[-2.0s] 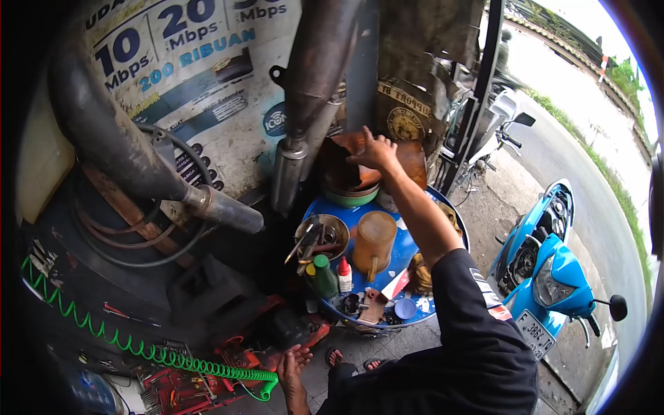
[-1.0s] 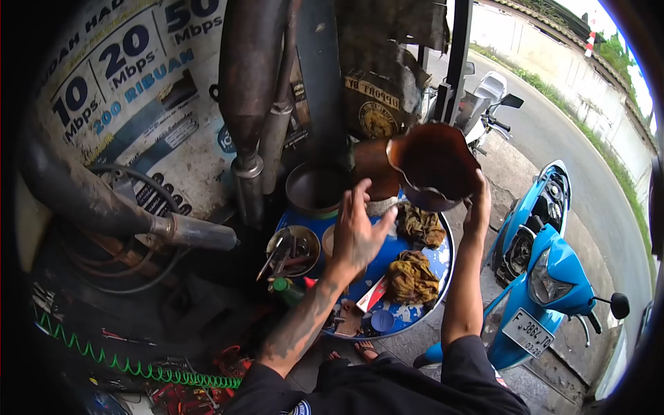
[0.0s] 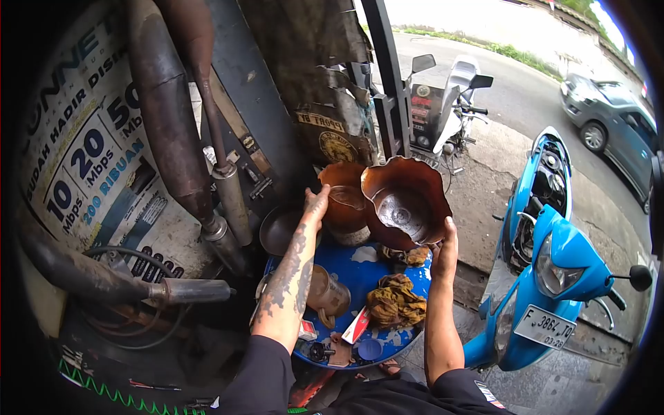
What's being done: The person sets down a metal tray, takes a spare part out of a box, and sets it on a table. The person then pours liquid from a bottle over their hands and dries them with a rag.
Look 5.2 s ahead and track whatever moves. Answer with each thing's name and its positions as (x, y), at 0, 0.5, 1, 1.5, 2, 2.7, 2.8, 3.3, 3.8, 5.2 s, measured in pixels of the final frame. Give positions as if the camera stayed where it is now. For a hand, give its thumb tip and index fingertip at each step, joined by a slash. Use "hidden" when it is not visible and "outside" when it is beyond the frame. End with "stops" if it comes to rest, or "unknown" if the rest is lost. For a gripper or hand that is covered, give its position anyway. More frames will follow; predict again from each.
dark brown cut plastic container with jagged rim: (407, 203) (373, 172) (338, 173) stops
orange-brown cut plastic container: (343, 194) (337, 205) (350, 214) stops
green plastic bottle: (272, 337) (272, 337) (272, 337) (272, 337) (272, 337) (272, 337) (274, 337) (234, 330) (262, 242) (239, 245)
left hand: (329, 186)/(306, 188) (318, 195)/(301, 190) (297, 272)/(278, 251) (278, 364)/(273, 351) (263, 368)/(263, 356) (286, 347)/(258, 341) (291, 340)/(261, 334) (254, 335)/(234, 327) (267, 258)/(254, 239) (252, 250)/(245, 234)
right hand: (450, 220)/(443, 214) (404, 181)/(426, 167) (331, 189)/(337, 151) (331, 175)/(343, 143) (348, 195)/(352, 172) (307, 305)/(301, 302) (297, 315)/(291, 311) (281, 295)/(274, 287) (285, 211)/(290, 220) (276, 223)/(274, 222)

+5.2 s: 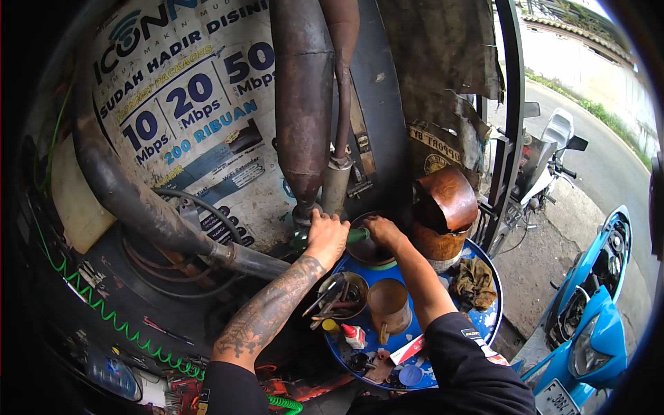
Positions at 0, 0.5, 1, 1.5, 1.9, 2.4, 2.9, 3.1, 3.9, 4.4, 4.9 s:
green plastic bottle: (330, 238) (333, 233) (352, 236) (353, 234) (358, 246) (349, 237) (340, 266) (349, 257) (402, 199) stops
left hand: (341, 247)/(340, 229) (336, 243)/(334, 225) (348, 252)/(344, 228) (347, 249)/(344, 227) (349, 262)/(347, 239) (342, 251)/(339, 229) (357, 245)/(349, 256) (351, 234)/(362, 250) (348, 219)/(372, 230) (354, 208)/(381, 216) (352, 209)/(380, 215)
right hand: (367, 228)/(365, 226) (365, 228)/(364, 228) (364, 208)/(366, 218) (371, 206)/(364, 221) (370, 208)/(365, 223) (372, 211)/(370, 221) (364, 232)/(358, 219) (364, 259)/(350, 227) (393, 207)/(402, 196) stops

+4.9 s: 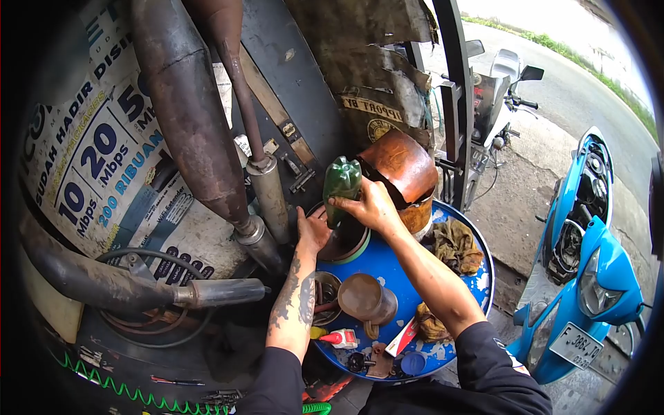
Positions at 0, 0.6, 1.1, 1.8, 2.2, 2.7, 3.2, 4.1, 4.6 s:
green plastic bottle: (341, 188) (341, 189) (354, 185) (350, 181) (352, 177) (347, 178) (345, 185) (351, 185) (347, 180)
left hand: (298, 207)/(330, 203) (293, 212)/(319, 204) (292, 227)/(308, 213) (293, 223)/(309, 210) (316, 206)/(334, 199) (325, 212)/(341, 216) (326, 209)/(341, 214) (320, 210)/(323, 220) (330, 223)/(328, 218)
right hand: (334, 203)/(343, 187) (334, 207)/(339, 191) (347, 205)/(352, 187) (344, 201)/(350, 182) (347, 192)/(354, 174) (342, 192)/(350, 170) (341, 200)/(348, 178) (346, 199)/(353, 177) (345, 202)/(360, 175)

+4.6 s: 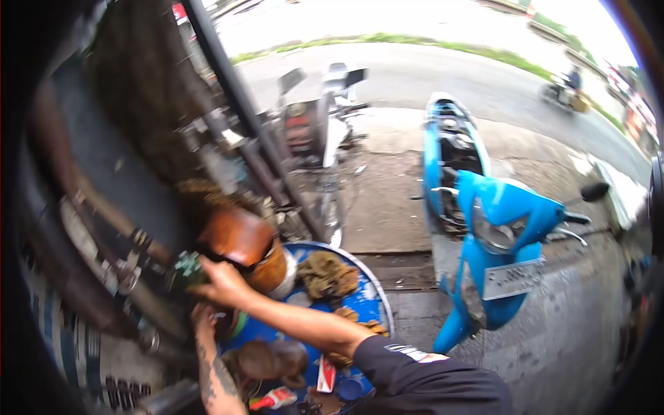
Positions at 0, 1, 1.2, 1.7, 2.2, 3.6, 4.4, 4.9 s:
green plastic bottle: (190, 271) (197, 279) (193, 280) (192, 277) (194, 279) (195, 329) (164, 345) (165, 345)
left hand: (212, 306)/(207, 302) (201, 301)/(202, 301) (201, 297)/(205, 297) (221, 305)/(208, 293) (211, 304)/(209, 297) (207, 335)/(192, 327) (186, 337)/(179, 323) (189, 338)/(179, 324)
right hand: (196, 290)/(199, 261) (194, 298)/(199, 266) (192, 300)/(195, 268) (191, 292)/(190, 266) (194, 294)/(193, 266) (193, 279)/(196, 295) (195, 301)/(205, 314) (192, 304)/(204, 313)

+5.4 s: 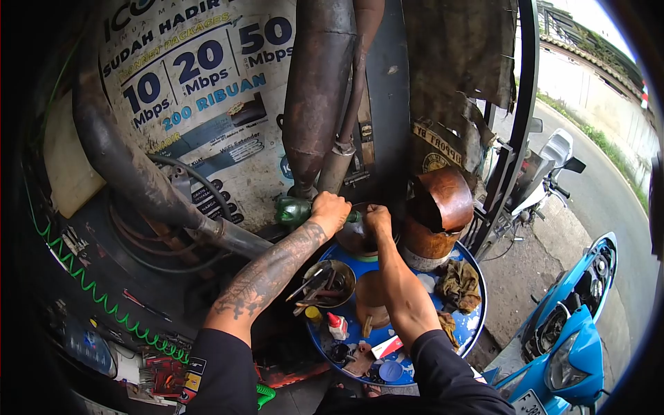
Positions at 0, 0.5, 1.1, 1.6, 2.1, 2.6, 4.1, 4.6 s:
green plastic bottle: (308, 212) (308, 210) (307, 212) (314, 214) (315, 217) (318, 218) (312, 217) (315, 226)
left hand: (340, 214)/(341, 212) (342, 223)/(345, 206) (336, 225)/(339, 211) (342, 229)/(344, 215) (343, 232)/(347, 216) (348, 233)/(353, 217) (340, 224)/(340, 214) (355, 231)/(352, 213)
right hand: (365, 209)/(367, 211) (362, 198)/(361, 204) (367, 200)/(359, 214) (370, 199)/(363, 213) (367, 201)/(360, 214) (366, 202)/(364, 214) (362, 209)/(359, 223) (367, 201)/(367, 211)

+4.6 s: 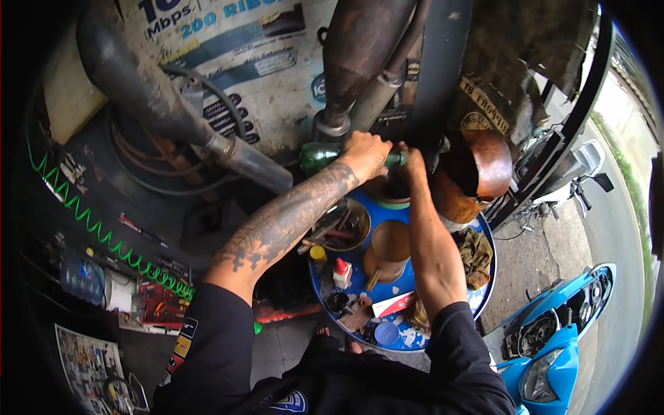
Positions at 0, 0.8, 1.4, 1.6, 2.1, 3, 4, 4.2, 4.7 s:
green plastic bottle: (340, 158) (366, 161) (393, 145) (370, 161) (299, 253) (318, 266) stops
stained yellow rag: (418, 314) (418, 314) (418, 314) (418, 314) (418, 314) (418, 314) (453, 316) (448, 342) (396, 402)
left hand: (384, 173)/(385, 151) (382, 162)/(372, 142) (377, 195)/(360, 163) (315, 210)/(303, 193) (241, 306)/(246, 310) (277, 315)/(282, 317) (388, 313)/(400, 307) (392, 337)/(407, 311) (403, 383)/(414, 379)
right hand: (399, 143)/(397, 154) (377, 123)/(386, 124) (408, 92)/(427, 85) (383, 106)/(401, 99) (288, 237)/(285, 219) (454, 226)/(452, 232) (475, 315)/(470, 309) (472, 351)/(467, 341) outside

